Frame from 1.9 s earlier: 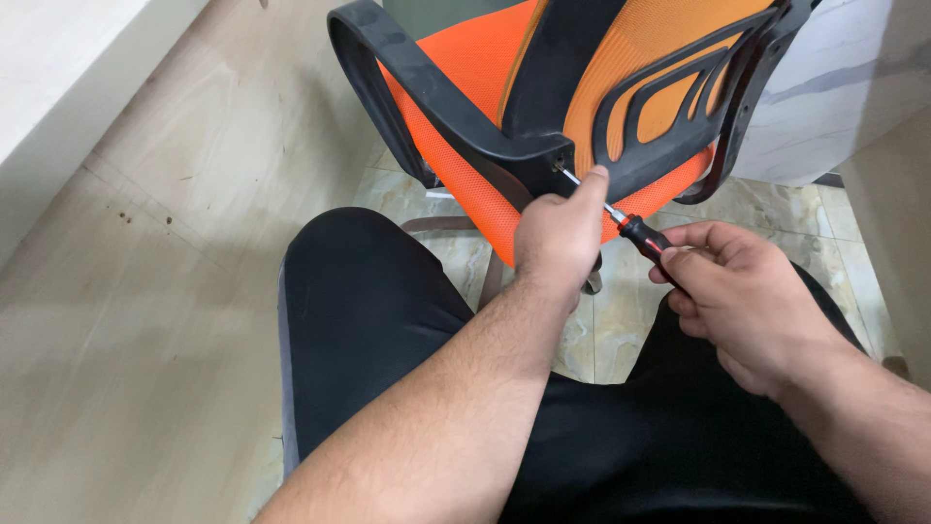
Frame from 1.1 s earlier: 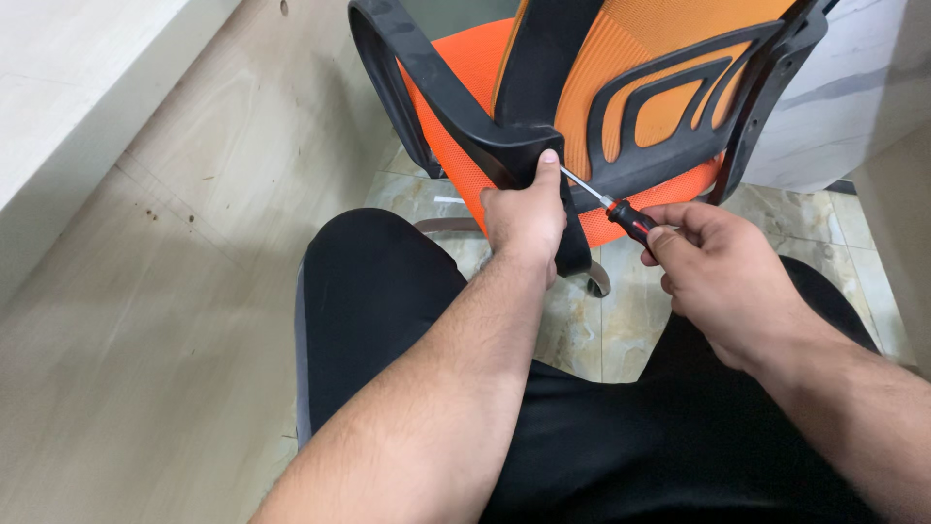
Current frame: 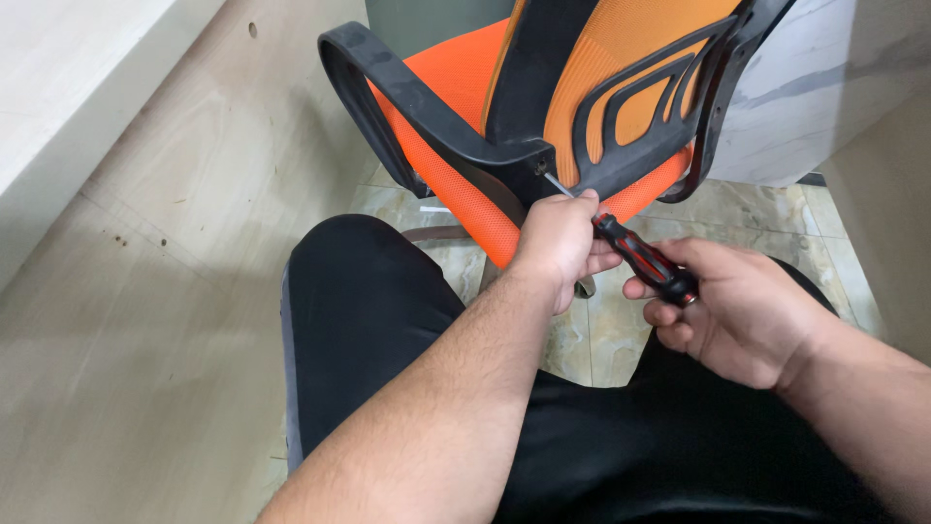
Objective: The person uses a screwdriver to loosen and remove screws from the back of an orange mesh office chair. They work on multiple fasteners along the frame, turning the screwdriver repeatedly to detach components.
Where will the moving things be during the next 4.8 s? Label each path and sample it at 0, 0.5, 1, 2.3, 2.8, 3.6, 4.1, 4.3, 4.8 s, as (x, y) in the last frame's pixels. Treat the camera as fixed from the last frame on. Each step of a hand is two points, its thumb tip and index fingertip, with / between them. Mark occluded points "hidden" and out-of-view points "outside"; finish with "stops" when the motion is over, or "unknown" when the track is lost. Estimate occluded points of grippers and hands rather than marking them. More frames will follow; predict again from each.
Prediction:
red and black screwdriver: (620, 237) (628, 230) (628, 234) (619, 239) (618, 244) (635, 260) stops
left hand: (592, 189)/(605, 210) (617, 187)/(617, 219) (624, 201)/(619, 221) (615, 207)/(617, 222) (606, 216)/(611, 227) (624, 240)/(629, 251) stops
right hand: (666, 244)/(635, 259) (670, 236)/(639, 236) (661, 235)/(638, 238) (626, 271)/(625, 262) (655, 246)/(637, 261) (674, 261)/(655, 275) (677, 260)/(667, 258) (666, 272)/(652, 271) (671, 264)/(654, 272)

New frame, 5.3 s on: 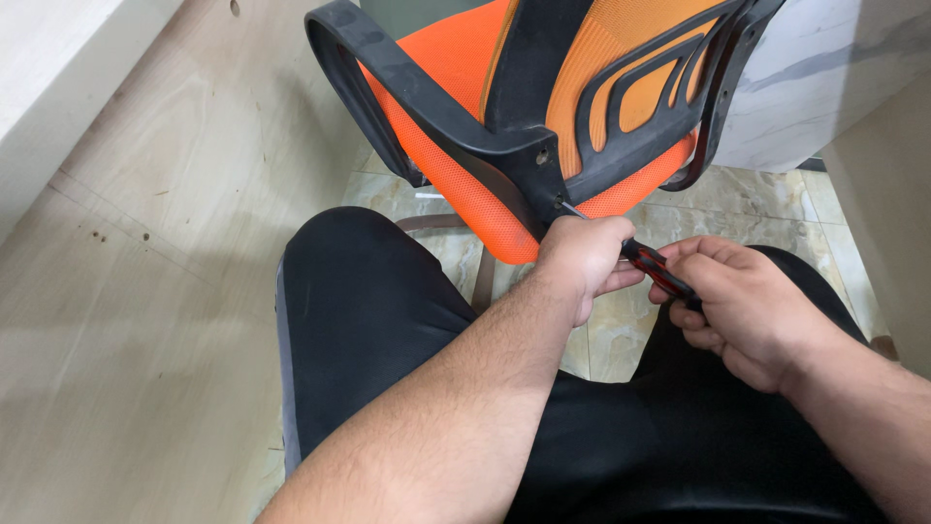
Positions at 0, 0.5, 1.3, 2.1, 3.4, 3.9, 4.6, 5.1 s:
left hand: (626, 229)/(625, 237) (627, 221)/(622, 234) (617, 227)/(618, 235) (594, 221)/(597, 242) (555, 192)/(513, 202) (556, 186)/(518, 198) (544, 182)/(510, 200) (548, 183)/(513, 198)
right hand: (677, 265)/(657, 266) (657, 289)/(658, 242) (662, 249)/(641, 261) (640, 258)/(622, 279) (629, 250)/(607, 276) (642, 252)/(614, 274) (626, 253)/(614, 268) (623, 257)/(625, 270)

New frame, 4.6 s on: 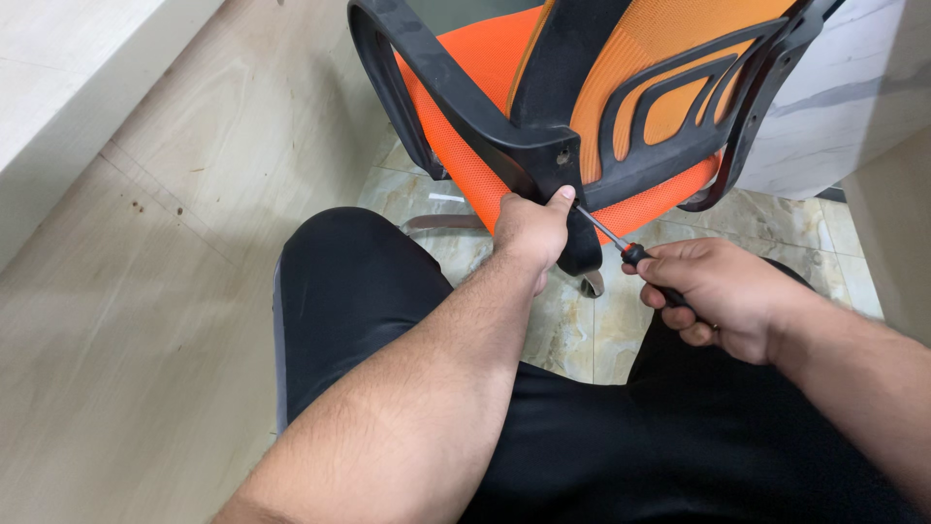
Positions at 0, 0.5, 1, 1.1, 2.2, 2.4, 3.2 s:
left hand: (566, 190)/(530, 205) (570, 191)/(534, 203) (568, 190)/(534, 203) (569, 190)/(532, 203) (619, 227)/(616, 250) (619, 227)/(624, 244) (625, 221)/(631, 245)
right hand: (644, 266)/(629, 279) (640, 269)/(641, 282) (649, 275)/(650, 239) (648, 277)/(649, 241) (654, 280)/(653, 244) (667, 267)/(656, 243) (677, 264)/(656, 275)

